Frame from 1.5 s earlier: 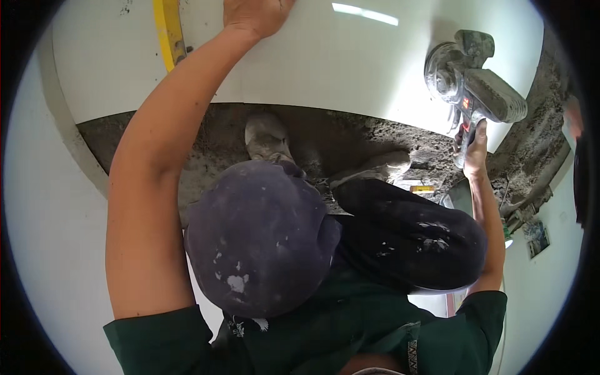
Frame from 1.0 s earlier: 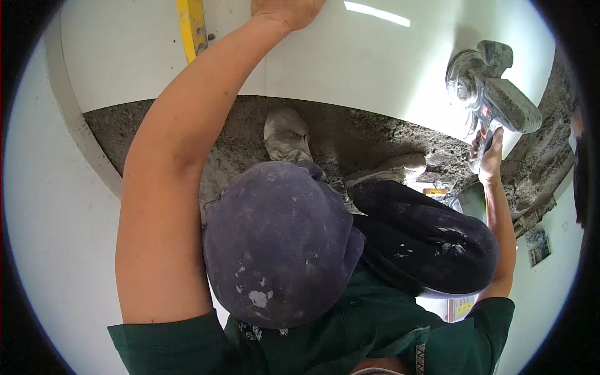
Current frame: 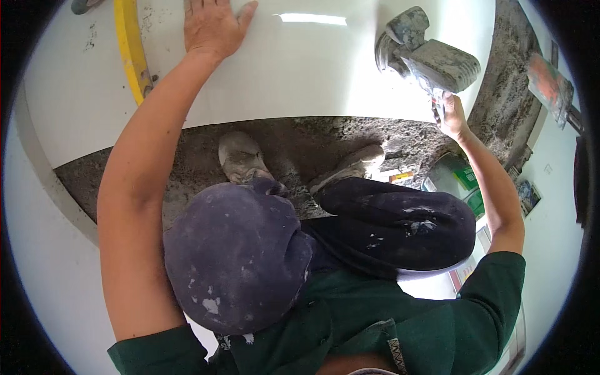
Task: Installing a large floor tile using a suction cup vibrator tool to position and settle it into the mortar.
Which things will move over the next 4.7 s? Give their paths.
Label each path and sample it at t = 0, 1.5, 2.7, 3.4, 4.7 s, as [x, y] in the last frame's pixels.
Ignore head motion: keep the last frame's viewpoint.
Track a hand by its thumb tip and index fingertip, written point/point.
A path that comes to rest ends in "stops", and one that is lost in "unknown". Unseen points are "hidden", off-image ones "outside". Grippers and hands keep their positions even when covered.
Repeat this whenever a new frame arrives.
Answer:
gray suction cup tile vibrator: [421, 60] [411, 57] [399, 63] hidden hidden
left hand: [250, 7]/outside [260, 2]/outside [261, 14]/outside unknown
right hand: [448, 90]/[432, 106] [439, 87]/[427, 103] [409, 100]/[388, 116] unknown

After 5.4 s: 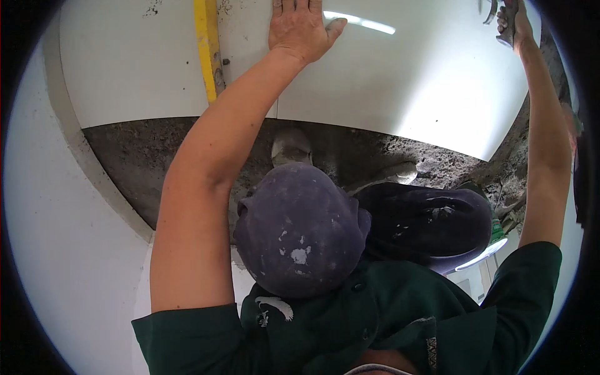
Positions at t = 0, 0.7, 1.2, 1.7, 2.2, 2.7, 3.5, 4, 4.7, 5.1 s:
gray suction cup tile vibrator: [504, 15] [512, 23] [474, 86] [521, 73] [528, 62] [531, 58] [531, 54] [532, 54] [532, 53] [489, 107]

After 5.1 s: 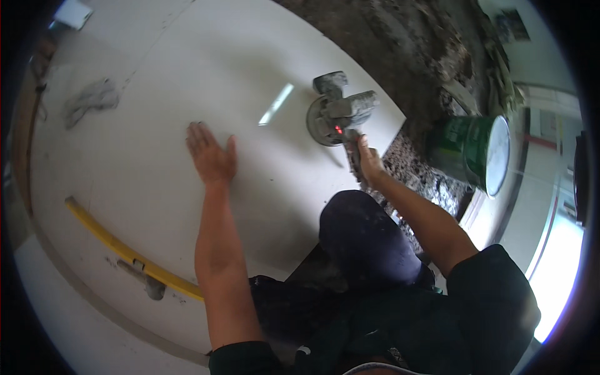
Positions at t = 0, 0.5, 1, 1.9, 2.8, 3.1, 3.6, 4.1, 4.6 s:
gray suction cup tile vibrator: [341, 115] [339, 109] [340, 112] [341, 109] [347, 111] [346, 111] [341, 111] [358, 116] [369, 103]
right hand: [360, 128]/[351, 157] [363, 129]/[358, 152] [360, 129]/[351, 150] [359, 128]/[348, 154] [362, 133]/[349, 162] [361, 132]/[351, 165] [358, 133]/[348, 163] [375, 132]/[364, 151] [387, 117]/[378, 139]

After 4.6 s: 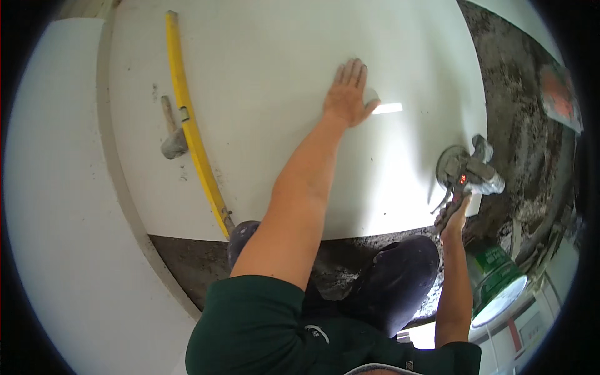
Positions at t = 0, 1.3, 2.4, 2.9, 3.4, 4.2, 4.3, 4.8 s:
gray suction cup tile vibrator: [468, 174] [466, 170] [306, 202] [313, 203] [315, 204] [319, 200] [321, 199] [339, 197]
left hand: [379, 100]/[363, 65] [271, 181]/[258, 158] [274, 180]/[257, 153] [273, 179]/[257, 152] [273, 182]/[257, 154] [279, 183]/[262, 157] stops
right hand: [471, 195]/[450, 204] [472, 184]/[452, 196] [332, 221]/[351, 221] [335, 223]/[356, 227] [335, 224]/[355, 227] [342, 221]/[355, 223] [344, 224]/[358, 228] [355, 235]/[365, 230]

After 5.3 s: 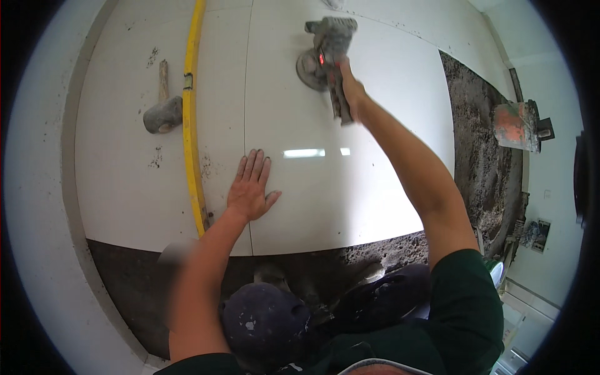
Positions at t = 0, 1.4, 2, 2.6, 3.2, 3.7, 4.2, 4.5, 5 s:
gray suction cup tile vibrator: [328, 56] [318, 58] [320, 41] [319, 41] [321, 40] [320, 40] [315, 40] [320, 39] [320, 40]
left hand: [281, 190]/[269, 158] [279, 193]/[267, 160] [286, 126]/[259, 101] unknown
right hand: [344, 59]/[330, 86] [335, 33]/[326, 61] [331, 41]/[325, 66] [330, 42]/[327, 71] stops

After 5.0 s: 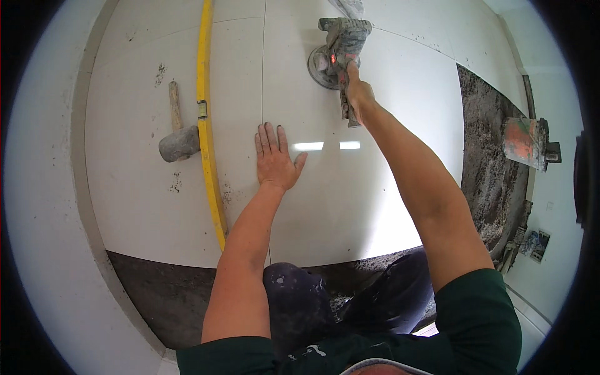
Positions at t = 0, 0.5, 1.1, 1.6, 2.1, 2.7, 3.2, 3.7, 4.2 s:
gray suction cup tile vibrator: [340, 57] [346, 56] [343, 58] [341, 59] [359, 113] [376, 184] [375, 209] [373, 212] [374, 216]
right hand: [351, 63]/[349, 89] [351, 63]/[345, 88] [353, 64]/[348, 90] [351, 65]/[345, 92] [347, 106]/[335, 134] [386, 176]/[376, 196] [391, 222]/[381, 240] [387, 228]/[379, 244] [387, 234]/[379, 247]

